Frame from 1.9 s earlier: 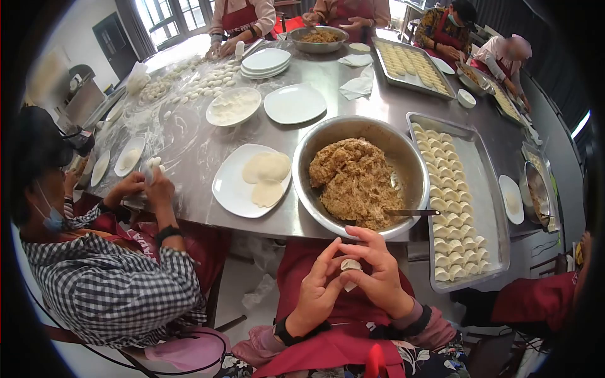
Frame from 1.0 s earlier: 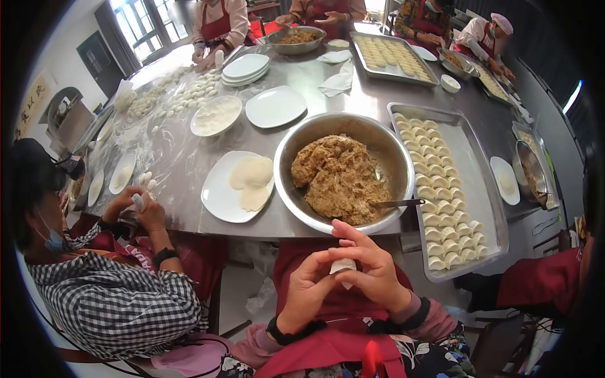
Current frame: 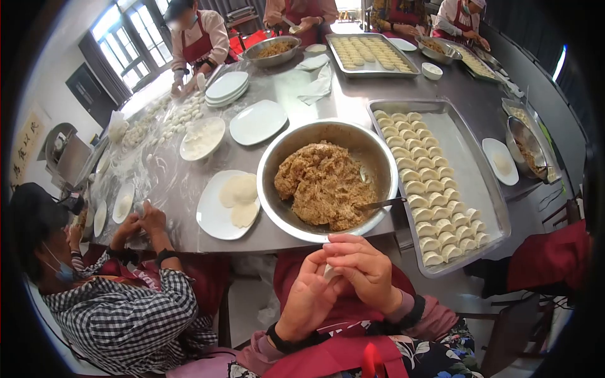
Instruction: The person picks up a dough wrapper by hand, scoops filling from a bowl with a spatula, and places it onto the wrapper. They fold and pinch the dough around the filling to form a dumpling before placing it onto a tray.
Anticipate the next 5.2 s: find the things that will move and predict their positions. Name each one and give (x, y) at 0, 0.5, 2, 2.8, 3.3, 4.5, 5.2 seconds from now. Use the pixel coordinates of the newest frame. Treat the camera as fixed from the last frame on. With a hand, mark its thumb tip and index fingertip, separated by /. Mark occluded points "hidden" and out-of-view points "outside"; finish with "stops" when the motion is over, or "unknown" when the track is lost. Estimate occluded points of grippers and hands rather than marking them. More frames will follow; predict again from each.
crescent dumpling: (330, 272) (344, 272) hidden (354, 265) (375, 267) (475, 199) (473, 202)
left hand: (316, 275)/(330, 249) (311, 268)/(341, 247) (315, 260)/(350, 258) (311, 251)/(354, 247) (327, 255)/(365, 237) (316, 227)/(337, 213) (288, 232)/(305, 221)
right hand: (334, 271)/(329, 260) (347, 266)/(342, 249) (332, 284)/(330, 280) (351, 269)/(344, 248) (367, 272)/(369, 242) (471, 201)/(469, 198) (471, 202)/(468, 197)

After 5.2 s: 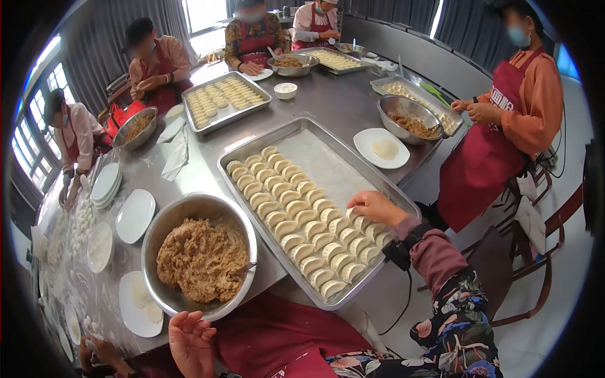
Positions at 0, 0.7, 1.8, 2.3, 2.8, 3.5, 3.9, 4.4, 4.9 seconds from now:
round dough wrapper: (155, 313) (155, 313) (155, 313) (153, 311) (158, 329) (144, 328) (131, 318) (158, 334) (166, 338)
flat metal spatula: (244, 269) (244, 269) (244, 269) (244, 269) (244, 269) (244, 269) (244, 269) (233, 260) (232, 243)
left hand: (171, 328)/(181, 312) (145, 336)/(152, 323) (162, 320)/(154, 317) (161, 324)/(156, 324) (141, 337)/(144, 330) (127, 335)/(128, 322) (124, 317)/(121, 310) (148, 340)/(149, 328) (152, 346)/(154, 332)
right hand: (355, 212)/(350, 207) (358, 209)/(358, 207) (316, 283)/(310, 276) (304, 307)/(299, 302) (294, 318)/(289, 314) (292, 311)/(286, 307) (262, 274)/(261, 246) (226, 254)/(227, 252) (232, 242)/(232, 238)

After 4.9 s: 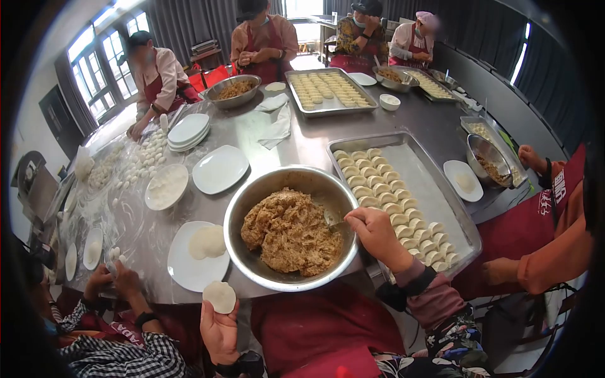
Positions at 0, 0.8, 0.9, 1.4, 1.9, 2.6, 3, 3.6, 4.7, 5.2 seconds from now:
round dough wrapper: (219, 297) (248, 280) (266, 272) (278, 269) (257, 272) (256, 275) (279, 289) (264, 288) (254, 299) (258, 296)
flat metal spatula: (340, 222) (343, 231) (336, 236) (305, 290) (295, 276) (295, 298) (315, 279) (337, 252) (333, 245) (340, 246)
left hand: (203, 301)/(210, 287) (218, 285)/(242, 266) (231, 276)/(257, 257) (236, 274)/(275, 253) (218, 277)/(253, 256) (214, 279)/(255, 257) (232, 290)/(273, 269) (221, 292)/(256, 272) (220, 301)/(244, 285) (223, 300)/(246, 283)
right hand: (351, 219)/(350, 216) (369, 222)/(360, 223) (368, 234)/(358, 230) (327, 317)/(315, 309) (321, 310)/(313, 302) (323, 320)/(311, 319) (350, 264)/(337, 265) (379, 252)/(369, 249) (351, 244)/(347, 240) (372, 236)/(363, 237)

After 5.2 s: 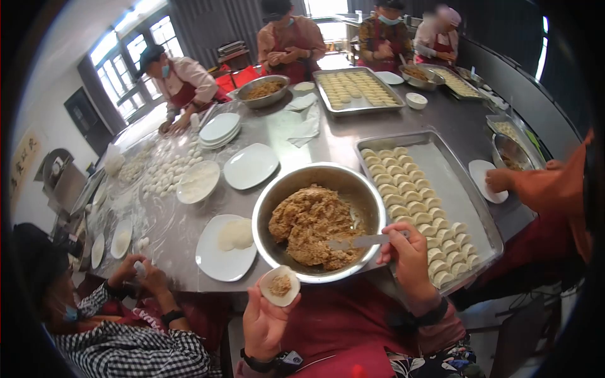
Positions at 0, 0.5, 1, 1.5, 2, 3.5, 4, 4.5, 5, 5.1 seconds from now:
round dough wrapper: (280, 285) (289, 282) (283, 287) (284, 287) (283, 286) (322, 310) (314, 309) stops
flat metal spatula: (361, 241) (317, 298) (312, 287) (324, 279) (330, 280) (369, 242) stops
left hand: (246, 287)/(270, 273) (257, 282)/(283, 265) (248, 288)/(277, 270) (252, 290)/(281, 272) (247, 292)/(276, 272) (327, 316)/(329, 295) (316, 315)/(318, 296) stops
right hand: (392, 232)/(384, 233) (344, 323)/(329, 316) (356, 290)/(347, 286) (368, 268)/(357, 265) (377, 269)/(366, 269) (329, 308)/(329, 302) (343, 297)/(343, 282) (330, 309)/(331, 298) (330, 308)/(335, 303) (331, 309)/(335, 303)

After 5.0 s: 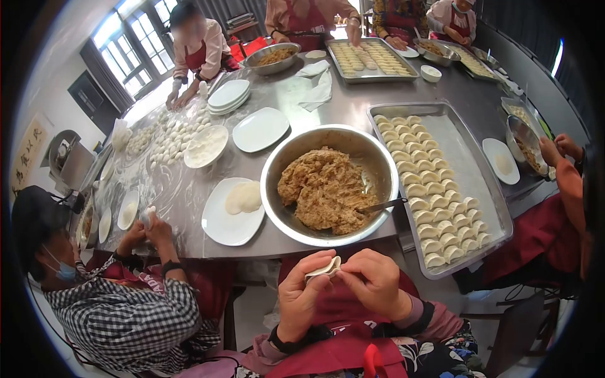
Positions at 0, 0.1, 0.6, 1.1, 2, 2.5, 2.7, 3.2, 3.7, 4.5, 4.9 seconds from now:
left hand: (323, 275)/(326, 258) (322, 275)/(326, 259) (323, 272)/(328, 259) (325, 272)/(323, 251) (326, 277)/(327, 256) (329, 280)/(322, 251) (321, 274)/(315, 247) (330, 279)/(331, 256) (323, 275)/(322, 251) (324, 276)/(324, 254) (329, 280)/(333, 260)

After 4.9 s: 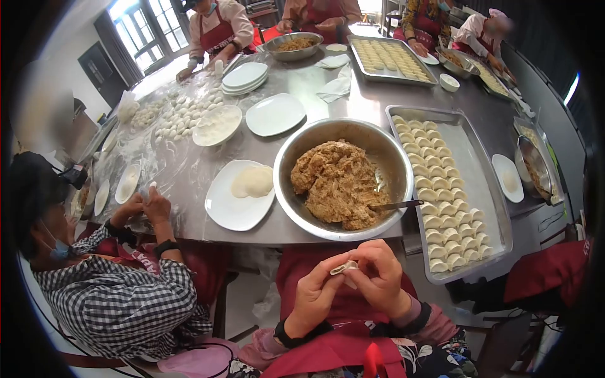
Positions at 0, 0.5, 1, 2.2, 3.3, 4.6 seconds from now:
round dough wrapper: (345, 270) (341, 271) (346, 270) (350, 270) (368, 268) (374, 267)
left hand: (340, 275)/(346, 255) (336, 271)/(339, 250) (343, 274)/(344, 249) (346, 275)/(344, 248) (369, 273)/(373, 251) (350, 261)/(375, 246)
right hand: (347, 267)/(353, 260) (344, 268)/(349, 262) (348, 266)/(350, 258) (347, 266)/(351, 258) (373, 272)/(371, 262) (381, 262)/(378, 248)

